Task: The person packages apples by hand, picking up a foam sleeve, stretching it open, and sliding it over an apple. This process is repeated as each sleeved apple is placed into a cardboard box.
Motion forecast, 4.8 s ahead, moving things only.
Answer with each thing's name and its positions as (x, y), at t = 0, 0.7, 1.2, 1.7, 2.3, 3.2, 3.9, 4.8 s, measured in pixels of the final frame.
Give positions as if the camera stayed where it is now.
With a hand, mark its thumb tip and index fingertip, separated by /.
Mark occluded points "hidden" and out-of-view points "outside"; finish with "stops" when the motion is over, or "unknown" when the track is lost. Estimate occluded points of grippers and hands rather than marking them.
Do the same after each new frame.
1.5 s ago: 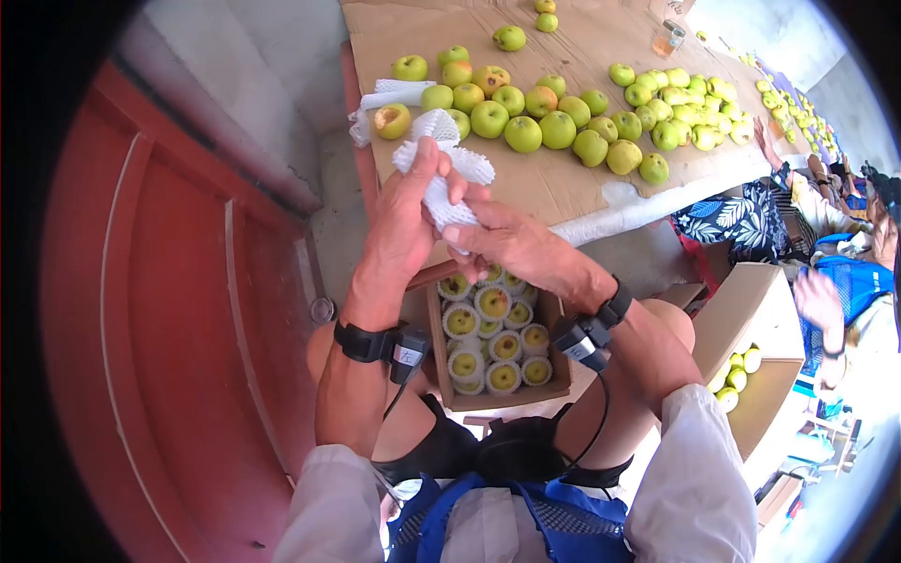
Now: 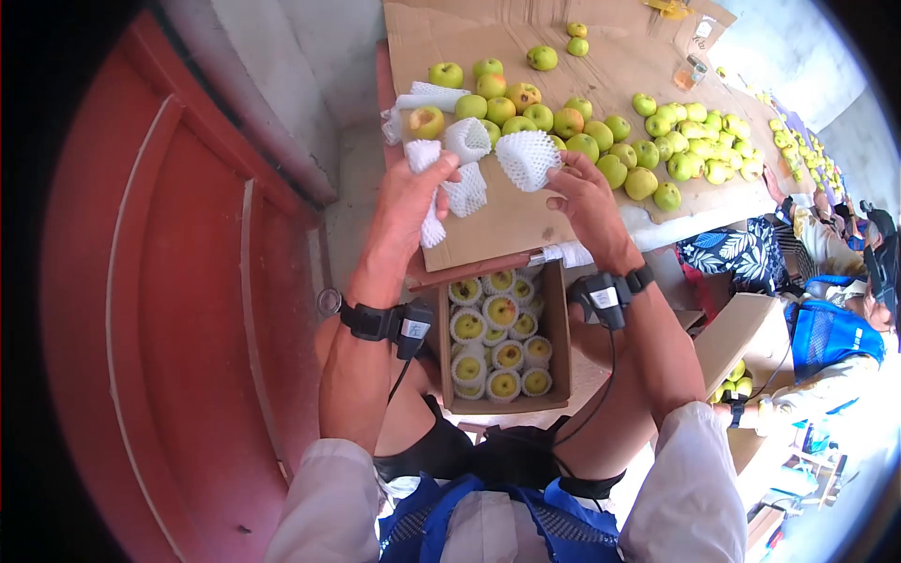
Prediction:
bundle of white foam sleeves: (427, 191) (460, 183) (462, 183) (492, 178) (466, 198) (464, 189) (479, 193) (464, 190)
white foam net sleeve: (528, 159) (510, 166) (509, 169) (534, 156) (523, 180) (549, 164) (537, 186) (506, 172)
left hand: (454, 156)/(454, 166) (493, 173)/(484, 165) (486, 175)/(480, 165) (522, 185)/(517, 168) (479, 162)/(484, 154) (486, 162)/(485, 159) (501, 170)/(504, 164) (494, 170)/(475, 172)
right hand: (554, 171)/(553, 159) (535, 176)/(537, 171) (544, 174)/(535, 178) (545, 170)/(536, 174) (570, 169)/(554, 178) (563, 170)/(555, 173) (565, 172)/(556, 182) (540, 179)/(557, 165)

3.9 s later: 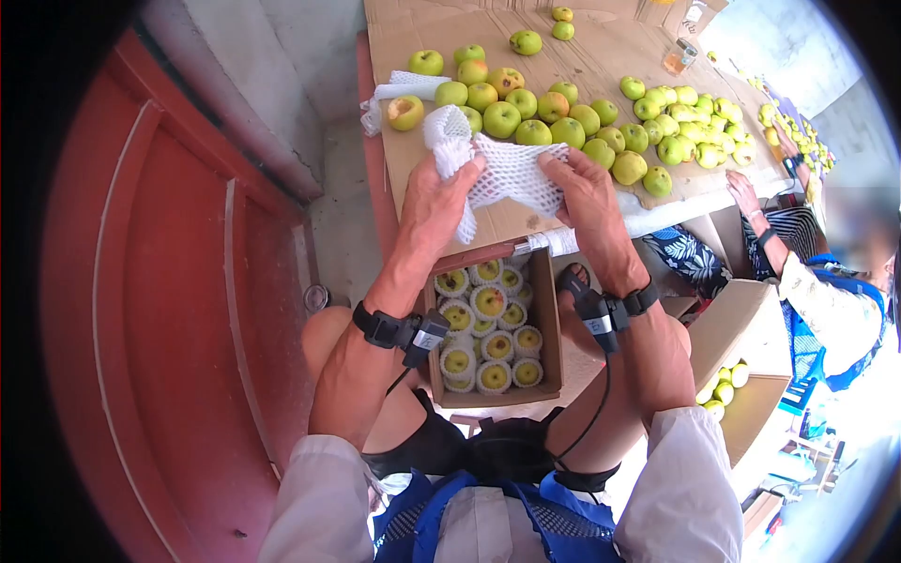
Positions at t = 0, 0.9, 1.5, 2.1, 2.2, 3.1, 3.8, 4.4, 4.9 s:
bundle of white foam sleeves: (458, 183) (441, 180) (468, 196) (464, 195) (462, 196) (480, 204) stops
white foam net sleeve: (518, 173) (485, 159) (515, 167) (496, 170) (494, 171) (517, 186) hidden hidden hidden
left hand: (479, 158)/(483, 151) (472, 158)/(453, 161) (497, 171)/(497, 151) (481, 158)/(487, 148) (476, 159)/(482, 147) (479, 148)/(512, 141) (446, 134)/(487, 133) (476, 143)/(468, 119) (482, 183)/(515, 161)
right hand: (548, 157)/(538, 169) (521, 165)/(540, 151) (533, 163)/(549, 155) (500, 195)/(509, 162) (494, 197)/(503, 161) (529, 182)/(501, 192) (505, 187)/(487, 200) (493, 208)/(472, 219) (493, 226)/(467, 221)

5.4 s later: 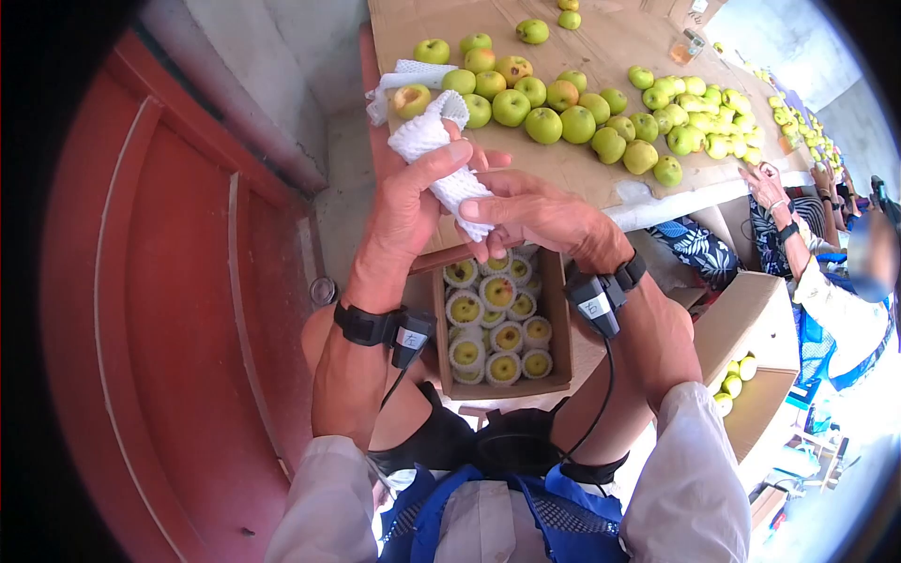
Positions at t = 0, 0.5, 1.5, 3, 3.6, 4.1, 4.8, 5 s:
bundle of white foam sleeves: (445, 176) (334, 158) (426, 183) (437, 181) (468, 196) (504, 202) (488, 168) (481, 179)
white foam net sleeve: (440, 164) (440, 164) (464, 164) (488, 162) (511, 172) (521, 165) (544, 141) (530, 144)
left hand: (456, 145)/(461, 139) (332, 108)/(327, 135) (452, 156)/(450, 149) (447, 156)/(447, 137) (493, 188)/(491, 176) (520, 213)/(518, 188) (504, 178)/(497, 152) (503, 160)/(491, 147)
right hand: (466, 201)/(464, 220) (487, 131)/(481, 139) (488, 165)/(476, 173) (534, 145)/(524, 150) (546, 147)/(540, 151) (544, 155)/(542, 155) (554, 146)/(559, 141) (528, 165)/(531, 155)

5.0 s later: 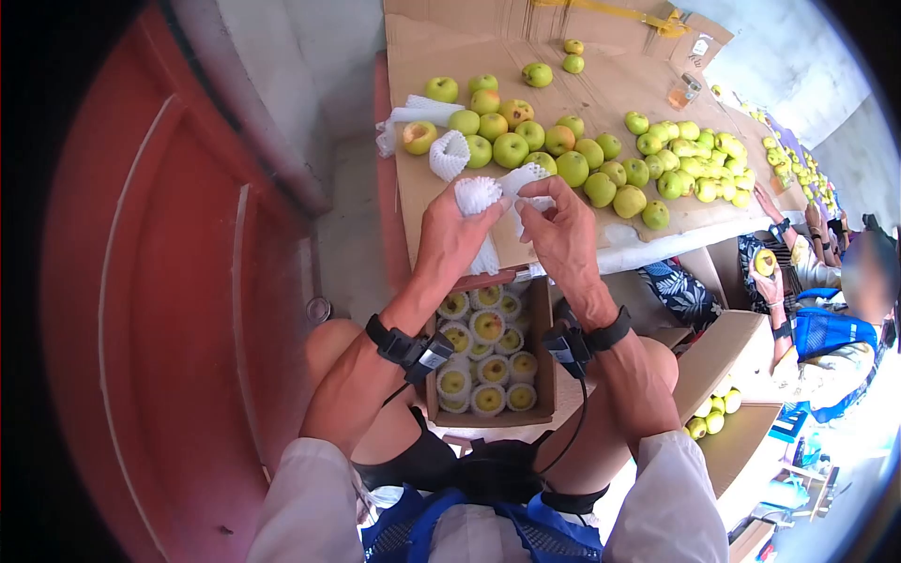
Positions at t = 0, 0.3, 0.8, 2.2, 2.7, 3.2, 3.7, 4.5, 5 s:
bundle of white foam sleeves: (479, 218) (472, 229) (457, 221) (465, 218) (454, 216) (448, 215) (446, 214) (486, 228) (489, 224)
white foam net sleeve: (525, 190) (512, 207) (500, 197) (529, 193) (510, 197) (503, 220) (500, 212) (534, 192) (519, 190)
left hand: (500, 202)/(490, 190) (500, 207)/(497, 198) (474, 195)/(473, 182) (479, 188)/(485, 177) (476, 194)/(475, 168) (472, 197)/(466, 173) (473, 197)/(465, 172) (513, 212)/(507, 193) (510, 201)/(507, 172)
right hand: (523, 208)/(526, 199) (519, 217)/(518, 203) (525, 212)/(523, 192) (544, 210)/(551, 203) (522, 222)/(526, 211) (533, 242)/(533, 246) (563, 195)/(555, 190) (536, 201)/(539, 194) (531, 200)/(513, 195)

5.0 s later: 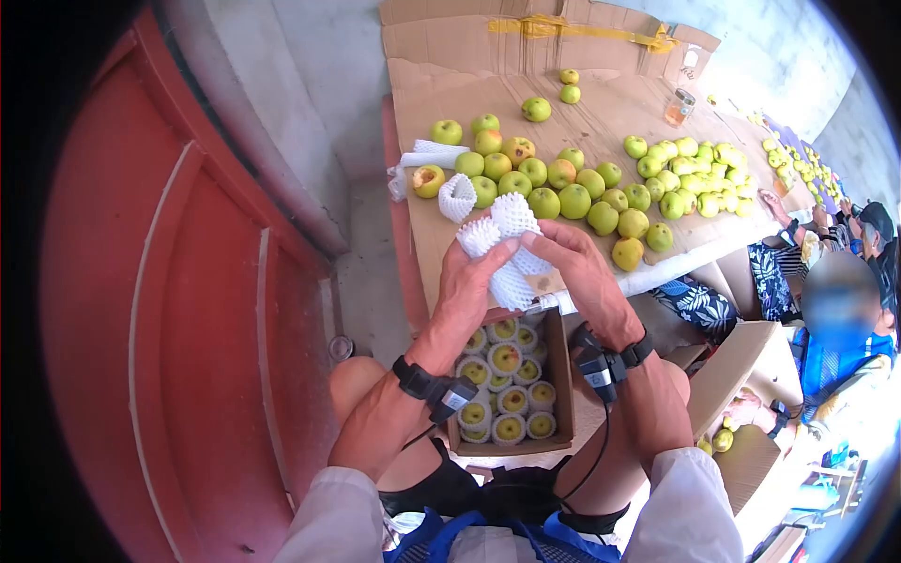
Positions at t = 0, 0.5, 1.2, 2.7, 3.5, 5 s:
bundle of white foam sleeves: (494, 263) (490, 261) (492, 263) (500, 270) (511, 256) (516, 256)
left hand: (511, 241)/(508, 212) (505, 241)/(497, 206) (503, 238)/(496, 203) (505, 246)/(494, 180) (518, 249)/(479, 168) (524, 254)/(524, 220)
right hand: (530, 238)/(515, 234) (521, 245)/(525, 229) (534, 233)/(547, 213) (529, 248)/(516, 226) (529, 275)/(512, 238) (514, 293)/(493, 234)

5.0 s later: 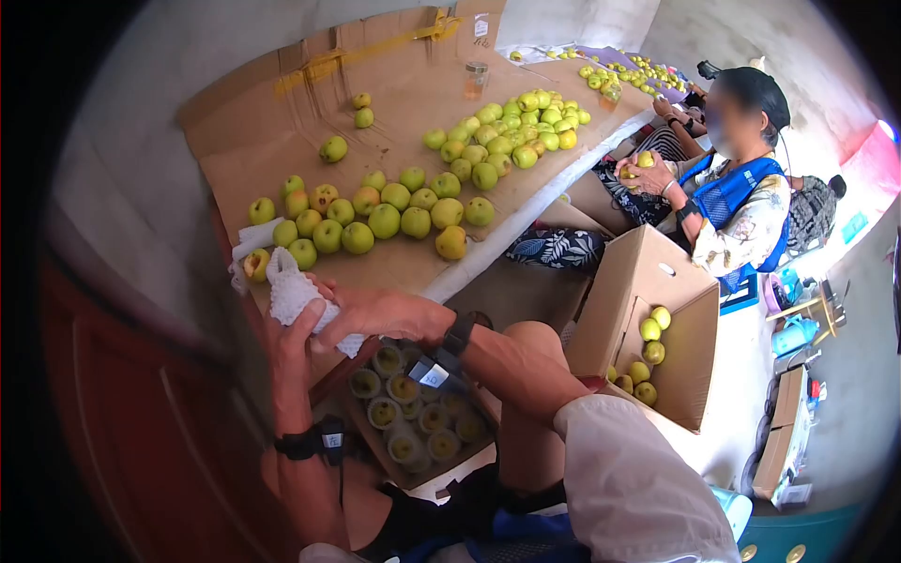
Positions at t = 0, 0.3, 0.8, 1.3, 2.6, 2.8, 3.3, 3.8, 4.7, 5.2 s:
bundle of white foam sleeves: (313, 310) (317, 311) (318, 306) (338, 311) (316, 308) (311, 310) (309, 292) (301, 300) (302, 324) (295, 324)
left hand: (317, 304)/(313, 274) (308, 318)/(310, 261) (321, 284)/(299, 250) (338, 294)/(328, 277) (317, 297)/(303, 285) (311, 295)/(312, 294) (302, 289)/(289, 276) (288, 282)/(307, 290) (268, 279)/(288, 311) (265, 280)/(286, 298)
right hand: (313, 344)/(290, 300) (321, 345)/(314, 327) (326, 337)/(323, 333) (342, 345)/(337, 337) (334, 357)/(336, 344) (326, 361)/(325, 346) (318, 348)/(310, 306) (325, 351)/(318, 322) (332, 345)/(339, 340) (327, 351)/(332, 341)

